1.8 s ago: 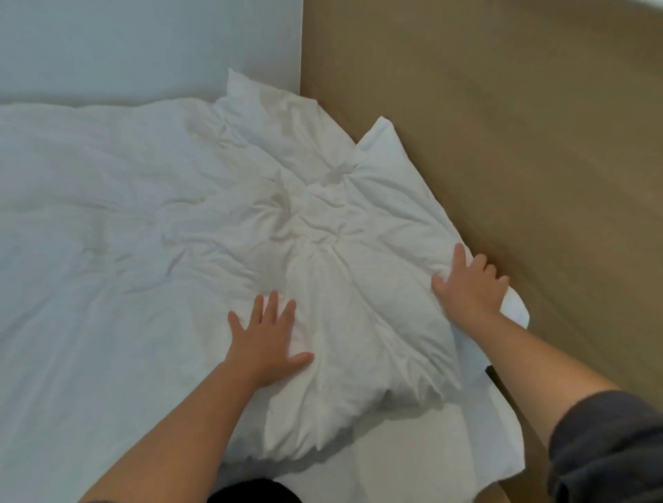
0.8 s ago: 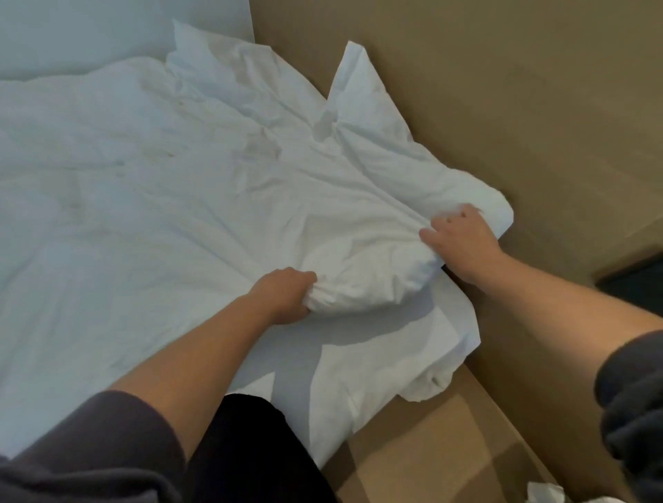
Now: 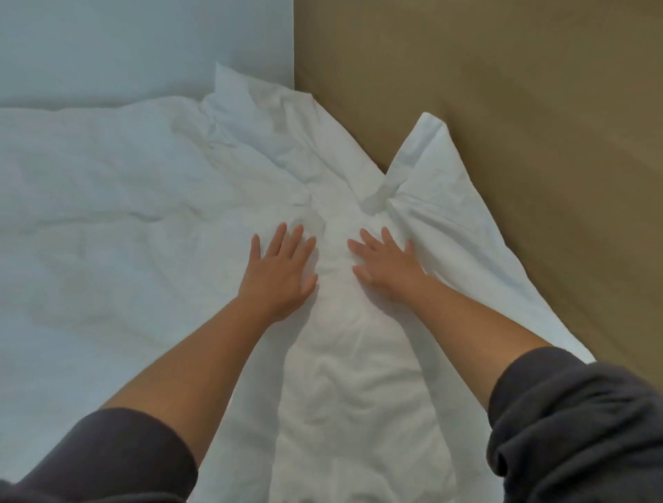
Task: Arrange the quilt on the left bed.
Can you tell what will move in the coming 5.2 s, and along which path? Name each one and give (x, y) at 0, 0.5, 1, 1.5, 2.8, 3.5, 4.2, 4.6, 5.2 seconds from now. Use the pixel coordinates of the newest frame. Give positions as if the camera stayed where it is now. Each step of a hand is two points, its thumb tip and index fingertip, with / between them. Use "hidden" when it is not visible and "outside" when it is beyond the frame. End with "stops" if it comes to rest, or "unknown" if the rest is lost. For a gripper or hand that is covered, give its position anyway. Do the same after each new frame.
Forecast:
white quilt: (197, 259) (199, 229) (187, 223) (189, 213) (166, 233) (169, 226) (124, 339) (114, 362) (179, 341)
left hand: (317, 270)/(312, 231) (298, 230)/(282, 206) (260, 200)/(247, 196) (268, 212)/(256, 192) (266, 238)/(270, 243) (214, 179)/(218, 162) (288, 391)/(292, 357) (246, 408)/(252, 354) (330, 309)/(309, 329)
right hand: (355, 264)/(350, 238) (330, 224)/(336, 199) (320, 185)/(329, 167) (344, 145)/(348, 137) (324, 171)/(355, 173) (316, 149)/(285, 150) (519, 309)/(488, 315) (451, 290)/(470, 296) (495, 248)/(534, 268)

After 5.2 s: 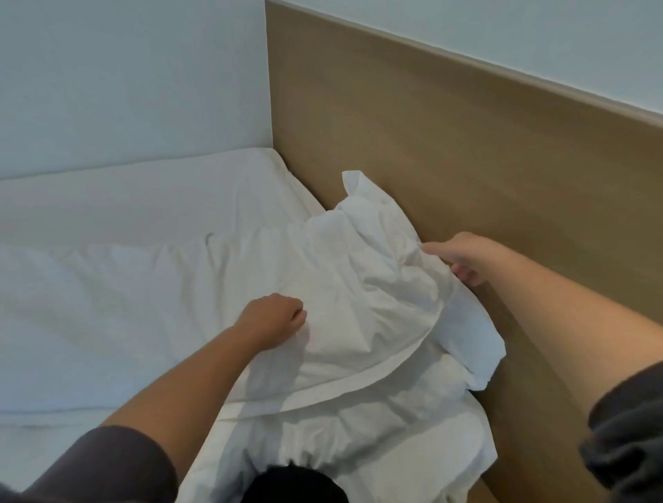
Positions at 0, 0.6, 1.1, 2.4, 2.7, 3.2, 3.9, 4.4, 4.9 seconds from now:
white quilt: (186, 332) (282, 305) (311, 303) (228, 290) (228, 316) (203, 326) (157, 317) outside outside
left hand: (302, 307)/(286, 323) (300, 202)/(303, 208) (327, 211)/(326, 216) (377, 268)/(376, 253) (387, 326)/(370, 278) (349, 371)/(347, 308) (271, 364)/(272, 309) (94, 424)/(101, 375) (17, 418)/(39, 418)
right hand: (417, 253)/(447, 265) (343, 249)/(339, 245) (338, 251)/(339, 248) (397, 266)/(407, 271) (391, 281)/(415, 273) (413, 271)/(419, 236) (364, 231)/(353, 197) (215, 359)/(213, 351) (220, 362)/(217, 362)

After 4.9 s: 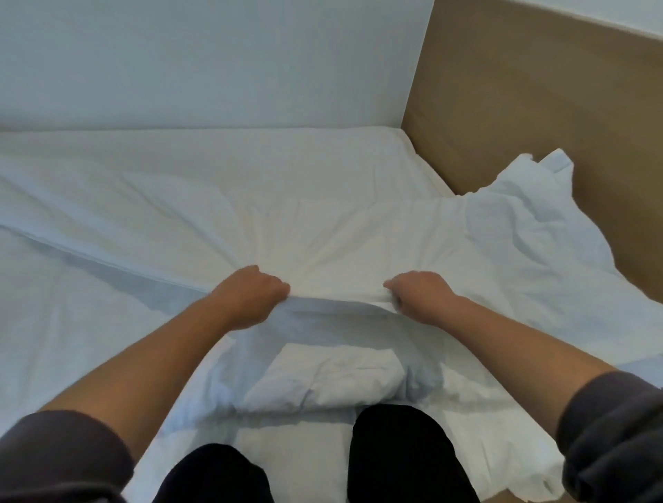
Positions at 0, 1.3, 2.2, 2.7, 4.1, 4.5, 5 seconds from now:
white quilt: (207, 259) (241, 273) (133, 280) (106, 272) (11, 291) outside outside
left hand: (268, 291)/(276, 296) (268, 353)/(266, 306) (104, 379)/(154, 338) (38, 372)/(87, 322) outside outside outside
right hand: (397, 292)/(390, 293) (327, 340)/(335, 290) (248, 379)/(239, 322) (155, 379)/(168, 312) outside/(14, 342) outside outside

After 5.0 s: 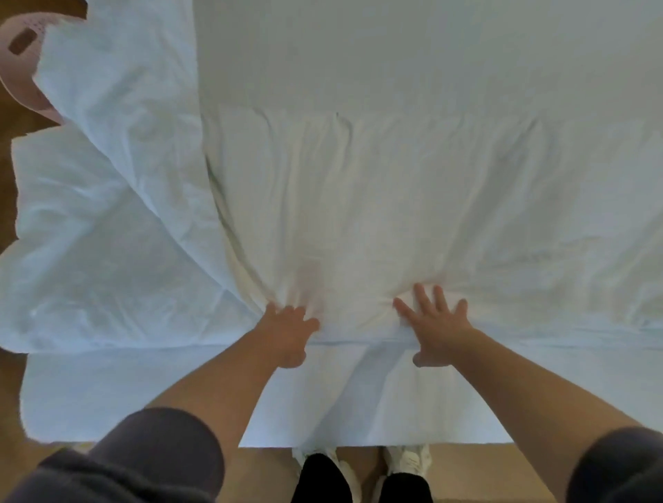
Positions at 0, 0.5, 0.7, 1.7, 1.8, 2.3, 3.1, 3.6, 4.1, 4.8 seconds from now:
white quilt: (425, 228) (390, 233) (361, 232) (310, 236) (300, 233) (351, 236) (455, 236) (476, 236) (520, 231) (638, 246)
left hand: (293, 342)/(312, 318) (166, 279)/(167, 273) (191, 344)/(191, 341) (170, 305)/(162, 290) (178, 246)/(175, 226) (223, 234)/(209, 201) (422, 314)/(403, 272) (426, 326)/(449, 305) (556, 321)/(563, 277) (618, 360)/(630, 315)
right hand: (414, 355)/(397, 295) (292, 328)/(284, 279) (263, 337)/(264, 283) (256, 298)/(268, 288) (269, 242)/(276, 215) (297, 253)/(297, 226) (503, 313)/(501, 277) (616, 340)/(607, 319) outside outside

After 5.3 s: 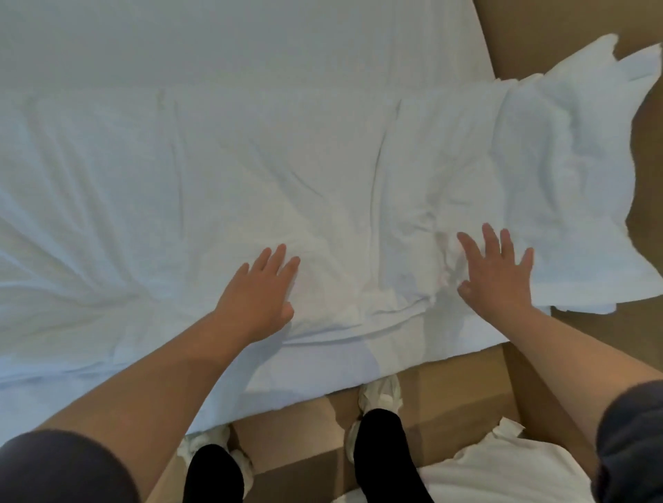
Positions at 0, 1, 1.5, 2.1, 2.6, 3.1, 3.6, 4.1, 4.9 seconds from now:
white quilt: (259, 213) (321, 207) (310, 202) (340, 195) (315, 213) (313, 221) (303, 214) (313, 202) (184, 237)
left hand: (289, 296)/(296, 249) (440, 279)/(438, 238) (435, 276)/(429, 241) outside/(619, 168) (536, 224)/(530, 200) (381, 211)/(373, 182) (456, 242)/(452, 206) (481, 253)/(470, 216) (196, 98)/(240, 159)
right hand: (460, 280)/(464, 233) (635, 234)/outside (568, 243)/(597, 248) outside (608, 202)/(616, 160) (470, 207)/(475, 183) (571, 198)/(600, 157) (563, 212)/(582, 202) (200, 212)/(208, 201)

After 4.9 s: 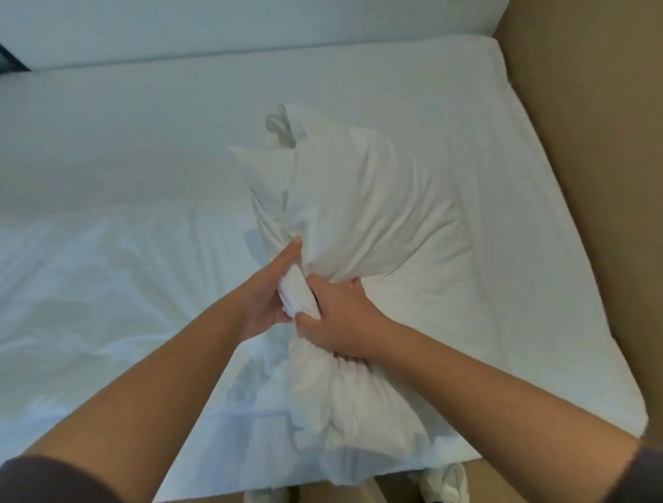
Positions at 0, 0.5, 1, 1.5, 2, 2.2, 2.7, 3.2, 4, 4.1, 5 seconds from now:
white quilt: (259, 301) (250, 297) (230, 301) (247, 299) (228, 297) (223, 293) (223, 293) (223, 293) (163, 301) (145, 301) (111, 298)
left hand: (302, 240)/(322, 269) (261, 310)/(240, 314) (188, 324)/(165, 320) (256, 270)/(246, 239) (214, 368)/(209, 338) (187, 383)/(179, 347) (65, 441)/(68, 381) (29, 397)/(34, 362) outside outside outside
right hand: (296, 313)/(299, 301) (285, 337)/(278, 310) (291, 316)/(295, 280) (303, 259)/(305, 229) (323, 353)/(334, 322) (280, 359)/(290, 325) (95, 409)/(90, 368) (61, 367)/(65, 339) outside/(1, 318) outside outside

